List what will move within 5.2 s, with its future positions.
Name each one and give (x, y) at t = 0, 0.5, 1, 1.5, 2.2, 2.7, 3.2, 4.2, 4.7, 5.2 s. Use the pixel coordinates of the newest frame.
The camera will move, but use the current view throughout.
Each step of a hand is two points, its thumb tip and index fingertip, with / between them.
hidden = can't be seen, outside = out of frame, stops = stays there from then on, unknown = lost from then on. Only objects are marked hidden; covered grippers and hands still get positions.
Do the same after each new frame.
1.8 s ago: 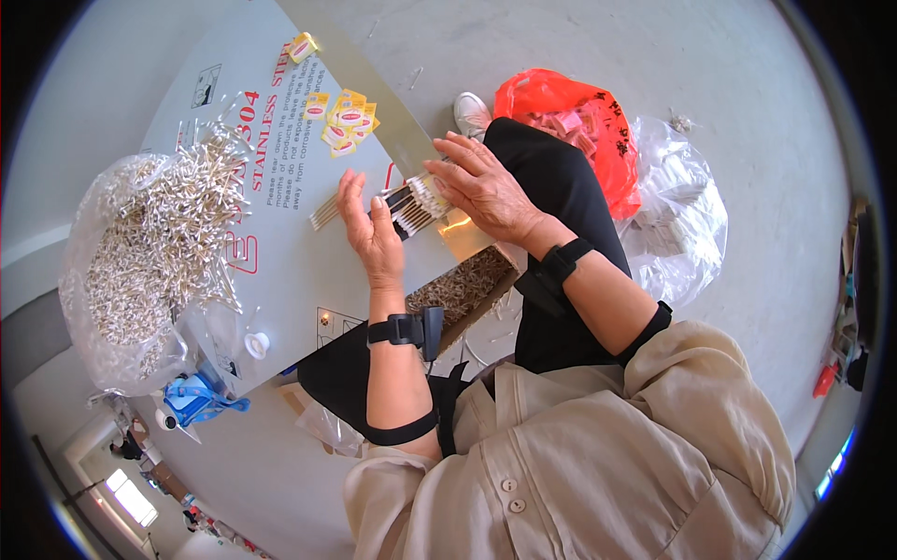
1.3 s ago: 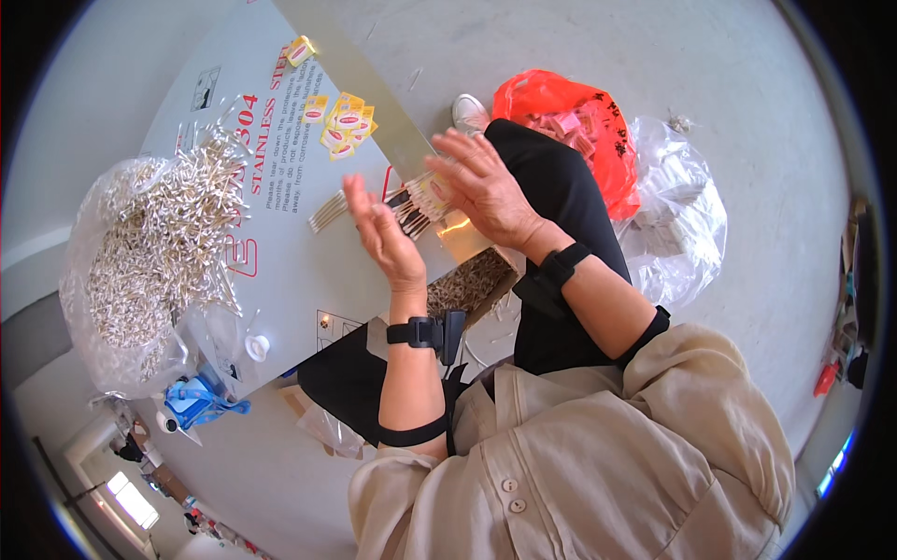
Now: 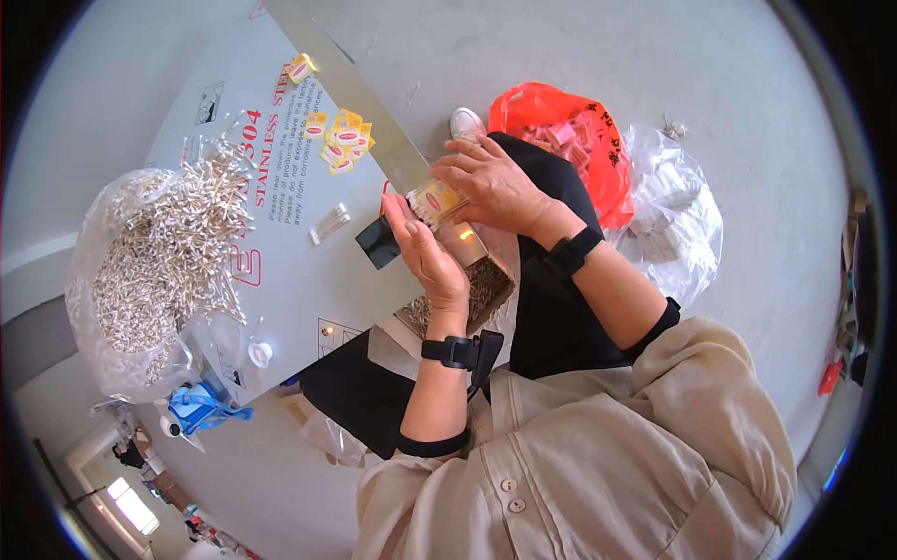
left hand: (406, 221)/(385, 195) (401, 217)/(385, 196) (379, 212)/(391, 196) (371, 201)/(399, 193) (367, 207)/(395, 198) (374, 194)/(398, 189) (397, 192)/(417, 193) (381, 201)/(396, 194) stops
right hand: (460, 219)/(436, 171) (456, 219)/(431, 181) (460, 212)/(434, 185) (456, 215)/(432, 188) (457, 221)/(425, 188) stops

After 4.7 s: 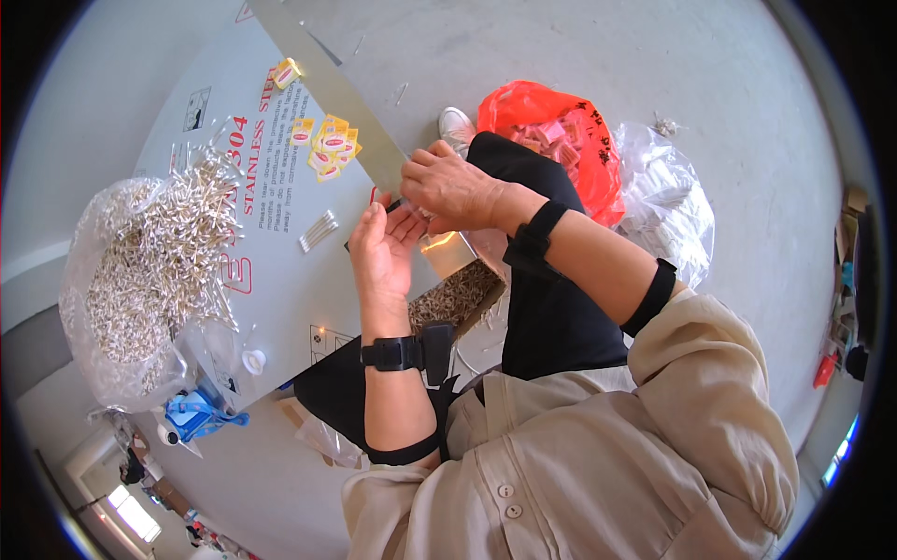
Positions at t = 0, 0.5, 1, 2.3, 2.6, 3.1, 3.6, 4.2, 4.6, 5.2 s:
clear plastic swab packet with yellow label: (423, 210) (422, 214) hidden (451, 182) (439, 193) (439, 195) (440, 195) (450, 185) stops
left hand: (371, 202)/(389, 195) (369, 206)/(390, 200) (379, 197)/(396, 194) (473, 217)/(425, 176) (377, 225)/(363, 198) (435, 225)/(393, 194) unknown
right hand: (438, 229)/(416, 199) (436, 234)/(413, 200) (432, 234)/(406, 200) (499, 150)/(432, 156) (482, 140)/(455, 132) (480, 145)/(448, 143) (491, 141)/(450, 146) (505, 142)/(434, 149) (435, 207)/(442, 203) (434, 207)/(439, 205)

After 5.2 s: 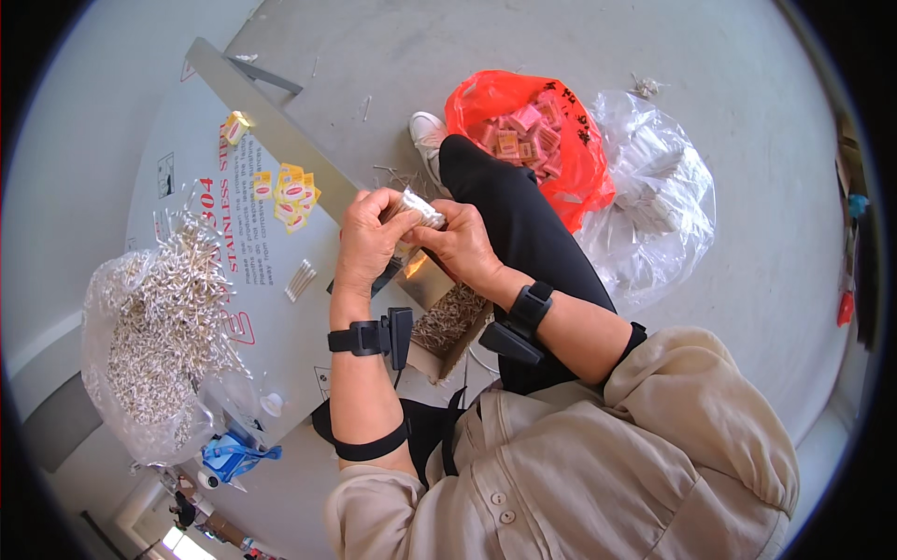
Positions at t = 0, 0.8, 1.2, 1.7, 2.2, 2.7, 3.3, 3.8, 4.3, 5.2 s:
clear plastic swab packet with yellow label: (419, 214) (403, 229) (401, 229) (401, 230) (401, 230) (416, 210) (408, 224) (409, 225) (400, 230) (391, 234)
left hand: (415, 219)/(406, 206) (345, 247)/(363, 239) (344, 244)/(368, 233) (344, 248)/(358, 236) (351, 262)/(352, 241) (464, 252)/(411, 209) (372, 242)/(378, 248) (373, 233)/(381, 250) (376, 245)/(373, 245) (418, 248)/(356, 225)
right hand: (406, 234)/(412, 230) (402, 192)/(388, 175) (399, 197)/(385, 177) (405, 193)/(387, 178) (405, 192)/(386, 185) (463, 155)/(395, 183) (416, 175)/(399, 187) (419, 179)/(404, 186) (427, 221)/(398, 189) (404, 240)/(381, 209)

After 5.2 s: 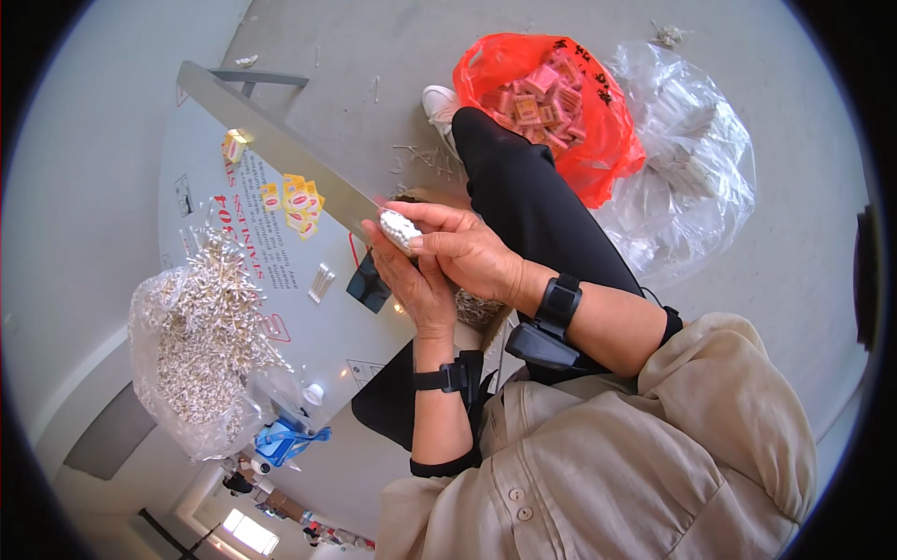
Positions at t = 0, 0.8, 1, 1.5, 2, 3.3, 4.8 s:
clear plastic swab packet with yellow label: (399, 232) (412, 223) (408, 228) (409, 227) (411, 229) (412, 218) (402, 298)
left hand: (429, 243)/(366, 225) (370, 266)/(358, 249) (359, 256)/(367, 238) (354, 246)/(365, 236) (364, 242)/(367, 228) (410, 252)/(389, 238) (403, 299)/(384, 299)
right hand: (410, 241)/(385, 208) (416, 170)/(396, 160) (402, 187)/(384, 184) (403, 182)/(384, 181) (402, 187)/(382, 192) (402, 219)/(417, 179) (414, 296)/(395, 277)

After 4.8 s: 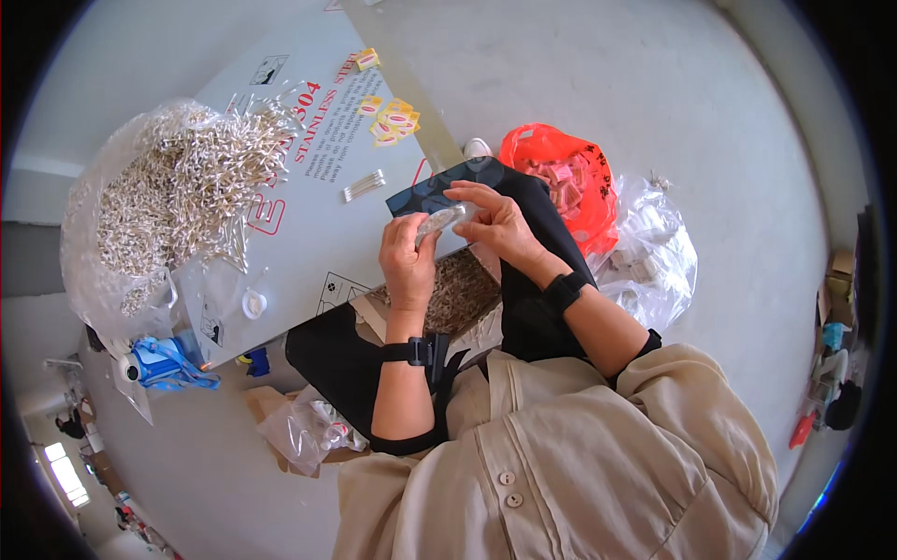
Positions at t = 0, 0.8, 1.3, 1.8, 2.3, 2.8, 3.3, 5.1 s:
clear plastic swab packet with yellow label: (440, 223) (434, 218) (433, 220) (428, 226) (426, 227) (425, 230) (425, 225) (413, 232)
left hand: (433, 230)/(424, 217) (427, 230)/(423, 230) (420, 230)/(417, 230) (419, 231)/(417, 230) (423, 237)/(423, 224) (414, 251)/(416, 236) (418, 239)/(415, 241) (400, 239)/(397, 230)
right hand: (457, 220)/(448, 200) (449, 223)/(452, 215) (450, 221)/(451, 216) (443, 223)/(441, 217) (443, 229)/(437, 223) (451, 235)/(441, 227) (437, 236)/(438, 230) (430, 230)/(438, 223)

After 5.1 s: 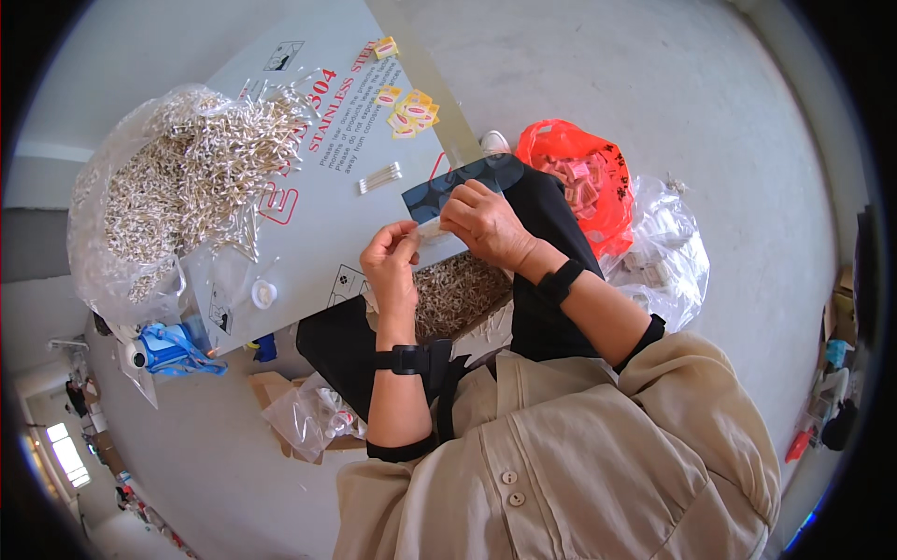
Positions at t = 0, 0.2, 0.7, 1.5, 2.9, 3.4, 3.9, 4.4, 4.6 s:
clear plastic swab packet with yellow label: (429, 228) (431, 228) (427, 227) hidden (435, 222) (434, 238) (442, 248) (459, 280) (459, 294)
left hand: (415, 234)/(412, 224) (414, 229)/(414, 225) (408, 230)/(406, 228) (410, 236)/(409, 236) (415, 226)/(415, 224) (410, 232)/(406, 232) (428, 256)/(422, 256) (447, 277)/(445, 279) (450, 285)/(446, 287)
right hand: (446, 227)/(454, 221) (446, 227)/(451, 222) (445, 225)/(450, 219) (425, 236)/(430, 230) (449, 215)/(453, 210) (443, 245)/(428, 200) (438, 263)/(426, 243) (469, 277)/(464, 261) (471, 284)/(479, 274)

